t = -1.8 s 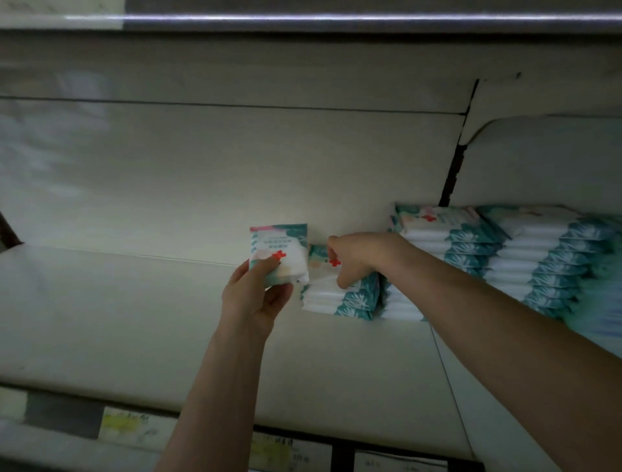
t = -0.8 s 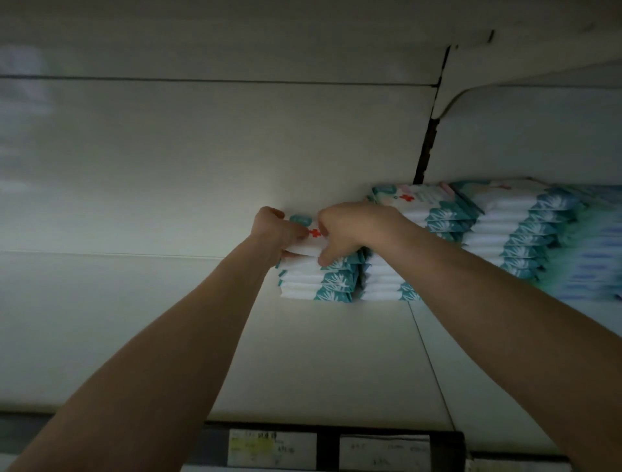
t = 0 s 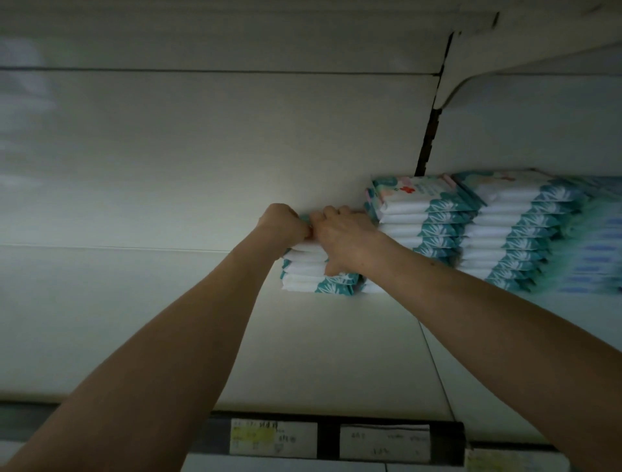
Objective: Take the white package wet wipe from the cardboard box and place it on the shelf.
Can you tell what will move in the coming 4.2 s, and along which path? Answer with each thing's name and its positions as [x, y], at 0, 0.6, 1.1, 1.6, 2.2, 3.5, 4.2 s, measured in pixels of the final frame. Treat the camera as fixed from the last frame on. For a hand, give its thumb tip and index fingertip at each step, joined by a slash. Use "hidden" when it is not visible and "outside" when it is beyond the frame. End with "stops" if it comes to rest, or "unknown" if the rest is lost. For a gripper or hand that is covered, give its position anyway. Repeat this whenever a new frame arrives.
left hand: [311, 230]/[301, 230] [305, 228]/[295, 218] [308, 240]/[300, 237] [241, 262]/[235, 247] outside unknown
right hand: [328, 268]/[317, 222] [326, 247]/[318, 225] [324, 237]/[321, 238] [273, 262]/[262, 257] outside unknown

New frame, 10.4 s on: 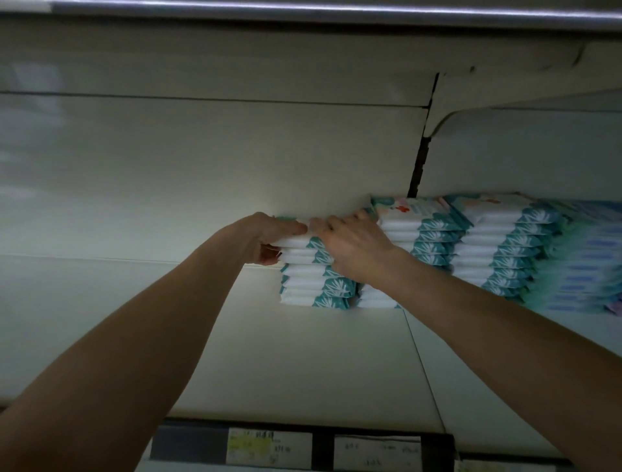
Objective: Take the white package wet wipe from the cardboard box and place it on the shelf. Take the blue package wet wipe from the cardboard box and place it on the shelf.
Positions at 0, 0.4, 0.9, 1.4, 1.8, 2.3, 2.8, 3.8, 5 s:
white and teal wet wipe pack: [309, 236] [317, 237] [324, 238] [324, 238] [326, 238] [331, 234] [314, 232] [314, 232] hidden
left hand: [308, 229]/[290, 234] [310, 225]/[291, 233] [315, 226]/[296, 231] [317, 221]/[299, 225] [326, 228]/[311, 235] [322, 237]/[322, 229] [374, 262]/[369, 242] outside unknown
right hand: [334, 249]/[315, 214] [365, 244]/[348, 233] [387, 218]/[382, 200] [342, 257]/[350, 241] [350, 252]/[358, 234] [345, 244]/[338, 234] [381, 276]/[385, 269] outside unknown

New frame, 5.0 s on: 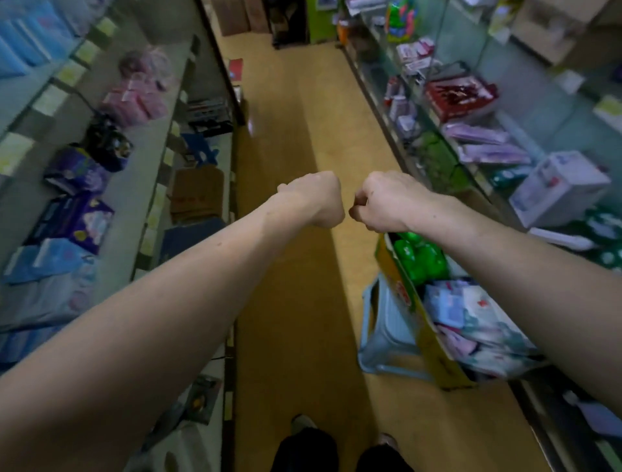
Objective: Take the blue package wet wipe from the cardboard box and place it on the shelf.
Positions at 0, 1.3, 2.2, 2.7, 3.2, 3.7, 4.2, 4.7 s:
white and teal wet wipe pack: hidden [492, 299] [488, 303] [481, 304] [497, 268] [360, 235] [14, 333] outside
white and teal wet wipe pack: hidden [511, 318] [434, 291] [436, 292] [427, 269] [300, 272] outside outside
left hand: [330, 210]/[335, 197] [468, 302]/[460, 300] [441, 287]/[432, 290] [440, 291]/[435, 290] [434, 266]/[425, 265] [306, 264]/[300, 266] outside outside
right hand: [351, 207]/[356, 212] [508, 331]/[541, 324] [488, 300]/[508, 305] [484, 320]/[500, 310] [506, 272]/[504, 271] [368, 237]/[366, 235] [36, 319]/[39, 312] outside

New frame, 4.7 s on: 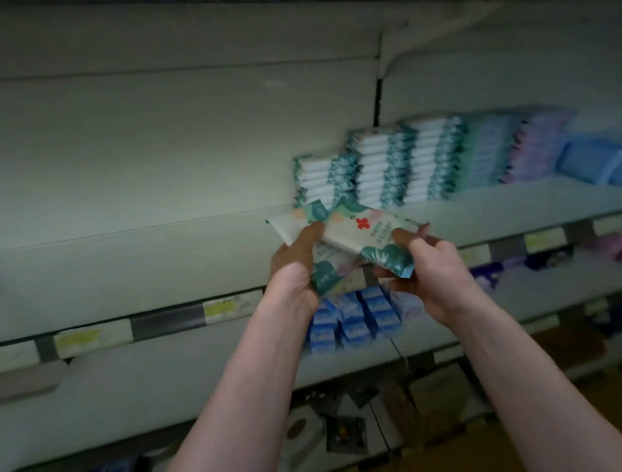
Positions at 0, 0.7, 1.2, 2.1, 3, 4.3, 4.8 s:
white and teal wet wipe pack: [374, 236] [327, 138] [321, 148] [330, 155] stops
white and teal wet wipe pack: [313, 243] [291, 152] [279, 147] [323, 116] [327, 140] stops
left hand: [331, 226]/[329, 233] [306, 154]/[293, 155] [287, 147]/[276, 147] [316, 118]/[317, 122] [317, 153]/[312, 138] [342, 182]/[337, 167] [423, 284]/[432, 271]
right hand: [393, 233]/[386, 240] [343, 144]/[332, 129] [333, 149]/[330, 144] [329, 128]/[331, 131] [343, 150]/[336, 135] [370, 169]/[363, 166] [456, 288]/[460, 282]

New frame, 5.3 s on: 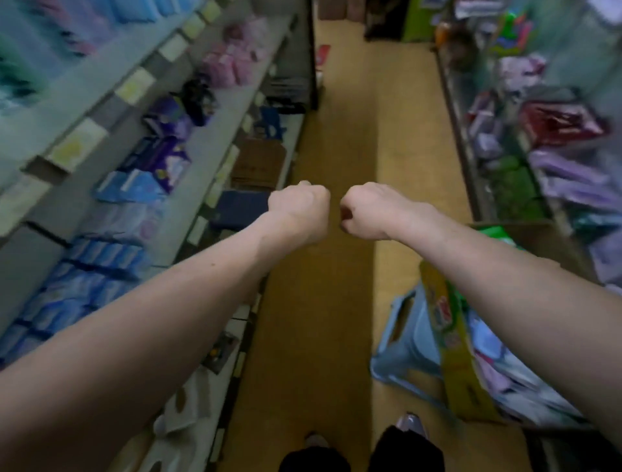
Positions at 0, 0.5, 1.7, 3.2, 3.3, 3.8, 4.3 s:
white and teal wet wipe pack: hidden [563, 353] [513, 352] [482, 361] [484, 361] [495, 317] [438, 234]
white and teal wet wipe pack: hidden [600, 377] hidden [535, 348] [533, 348] [585, 302] [537, 208]
left hand: [319, 214]/[322, 198] [515, 276]/[509, 262] [508, 327]/[513, 358] [491, 359]/[482, 353] [496, 359]/[484, 351] [500, 318]/[496, 313] [434, 240]/[429, 237]
right hand: [343, 218]/[347, 219] [548, 277]/[542, 282] [538, 351]/[518, 336] [508, 372]/[512, 354] [506, 374]/[512, 353] [559, 317]/[553, 307] [472, 218]/[465, 206]

